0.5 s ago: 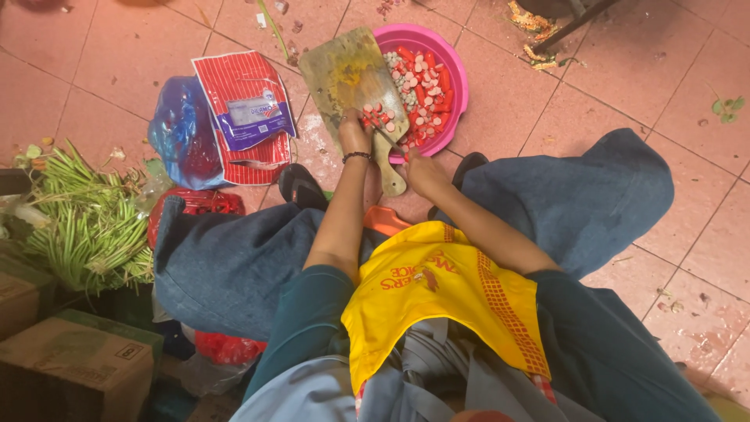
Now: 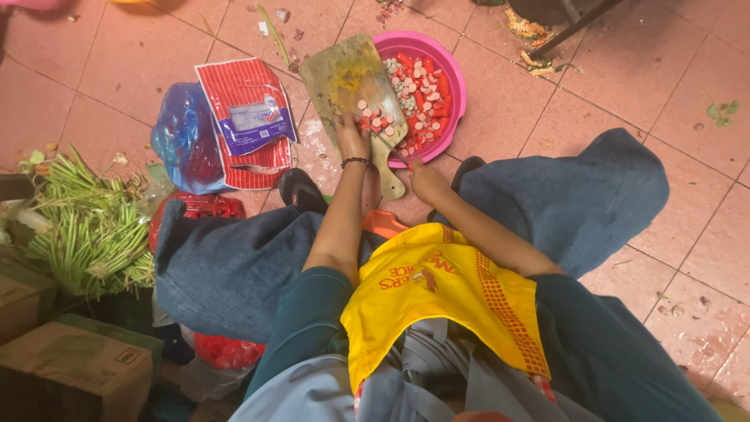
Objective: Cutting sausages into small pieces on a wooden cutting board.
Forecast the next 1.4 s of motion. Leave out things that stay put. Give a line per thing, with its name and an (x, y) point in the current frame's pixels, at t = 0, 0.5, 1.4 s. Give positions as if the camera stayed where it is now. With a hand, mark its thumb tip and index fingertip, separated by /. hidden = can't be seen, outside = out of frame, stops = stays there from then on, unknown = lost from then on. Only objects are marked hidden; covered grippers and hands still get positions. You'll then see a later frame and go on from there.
kitchen knife: (390, 147) (384, 140) (393, 129)
bunch of red sausage slices: (375, 120) (373, 115) (393, 110)
left hand: (367, 128)/(358, 120) (361, 130)/(360, 126) (327, 132)/(320, 120)

